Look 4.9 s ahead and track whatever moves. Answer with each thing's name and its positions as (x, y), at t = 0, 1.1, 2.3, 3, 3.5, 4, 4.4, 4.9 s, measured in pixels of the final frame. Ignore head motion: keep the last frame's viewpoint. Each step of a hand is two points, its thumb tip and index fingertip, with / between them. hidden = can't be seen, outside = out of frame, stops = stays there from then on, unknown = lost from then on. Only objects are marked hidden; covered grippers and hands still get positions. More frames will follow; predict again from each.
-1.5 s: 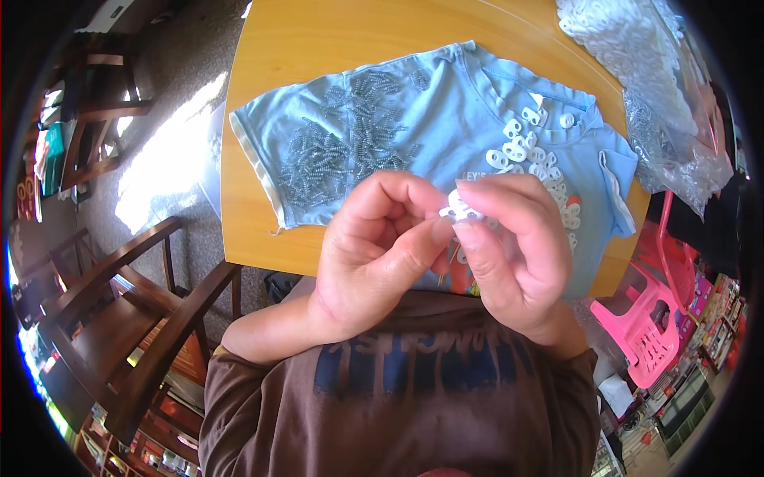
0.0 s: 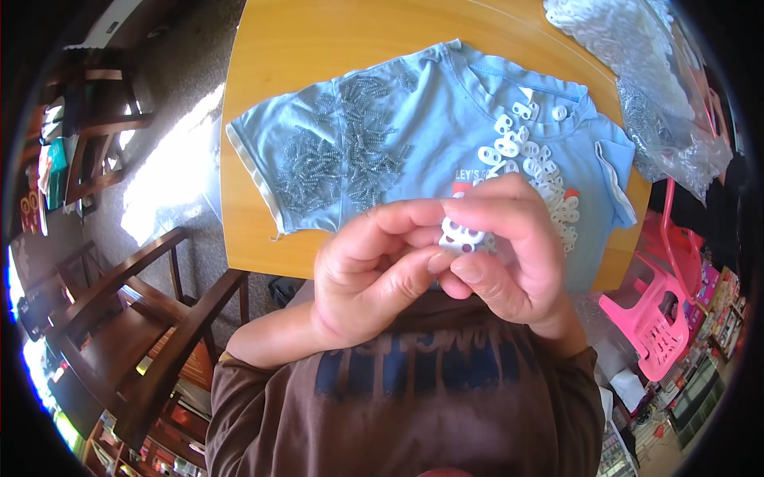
white plastic cord lock: (462, 235) (466, 259) (460, 248) hidden hidden hidden hidden hidden
left hand: (435, 268)/(447, 207) (441, 294)/(452, 225) (439, 273)/(442, 234) (168, 204)/(158, 191) (231, 168)/(221, 143) (466, 208)/(500, 180) (464, 211)/(483, 192) (434, 238)/(464, 210)
right hand: (452, 265)/(453, 207) (461, 293)/(455, 229) (471, 272)/(452, 227) (513, 207)/(505, 167) (551, 195)/(544, 164) (618, 187)/(602, 155) (601, 180)/(586, 152) (501, 159)/(496, 141)

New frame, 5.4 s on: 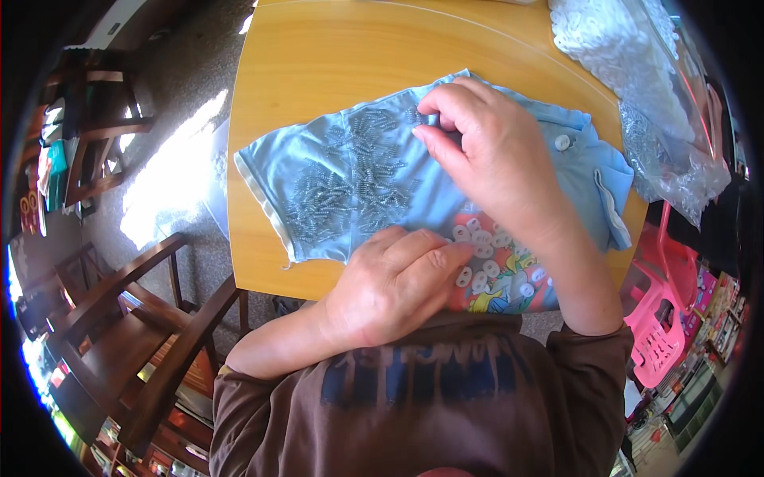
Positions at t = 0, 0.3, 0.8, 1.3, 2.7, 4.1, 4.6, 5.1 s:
small metal spring: (420, 118) (422, 119) (437, 153) (511, 194) (535, 240) (512, 238) (506, 235) (499, 233)
left hand: (441, 271)/(467, 247) (441, 265)/(464, 243) (441, 263)/(460, 243) (434, 235)/(452, 212) (491, 175)/(509, 155) (493, 241)/(498, 218) (485, 241)/(495, 219) (481, 243)/(492, 229)
right hand: (432, 127)/(437, 111) (440, 125)/(448, 124) (454, 154)/(464, 157) (526, 199)/(525, 190) (546, 244)/(537, 233) (530, 246)/(520, 236) (513, 242)/(516, 234) (507, 243)/(507, 238)

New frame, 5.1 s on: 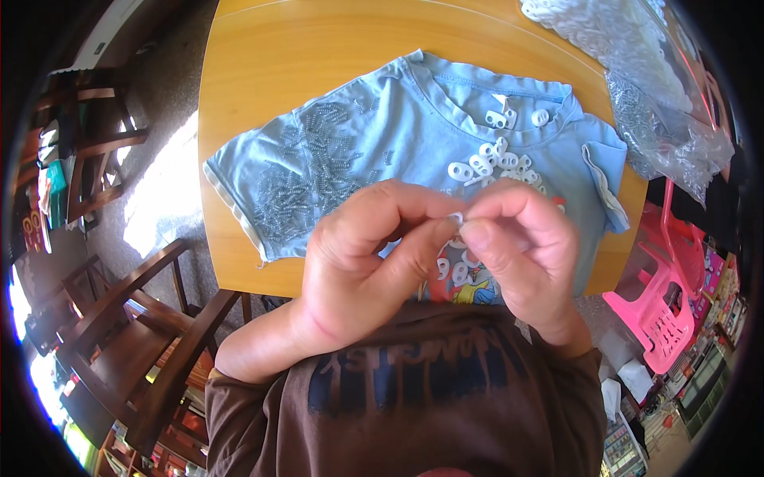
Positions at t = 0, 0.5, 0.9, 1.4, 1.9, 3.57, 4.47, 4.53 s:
small metal spring: (459, 219) (449, 218) (440, 217) (403, 201) (405, 207) (434, 220) (427, 210) (427, 211)
white plastic cord lock plunger: (456, 219) (453, 220) (422, 214) (385, 202) (386, 207) (414, 217) stops
left hand: (442, 231)/(452, 215) (442, 232)/(451, 215) (412, 226)/(421, 202) (370, 203)/(376, 180) (374, 212)/(376, 186) (405, 226)/(409, 200) (404, 218)/(406, 197) (403, 219)/(406, 198)
right hand: (470, 230)/(472, 224) (468, 224)/(473, 221) (447, 228)/(455, 214) (431, 224)/(428, 198) (436, 221)/(441, 211) (465, 224)/(449, 195) (444, 217)/(447, 189) (444, 215)/(446, 190)

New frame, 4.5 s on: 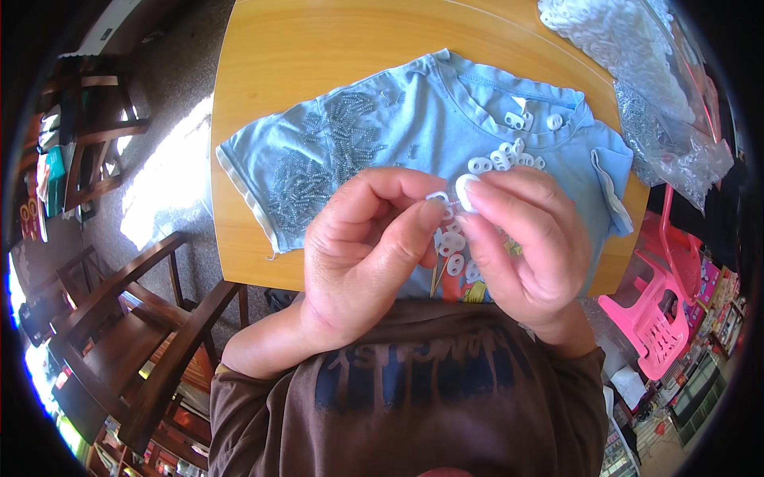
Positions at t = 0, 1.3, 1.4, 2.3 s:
white plastic cord lock plunger: (439, 204) (453, 219) (453, 219) (463, 226)
white oval cord lock shell: (468, 192) (466, 203) (466, 204) (471, 211)
left hand: (431, 210)/(432, 190) (444, 234)/(453, 171) (443, 234)/(453, 171) (449, 245)/(464, 183)
right hand: (467, 209)/(477, 182) (470, 245)/(476, 196) stops

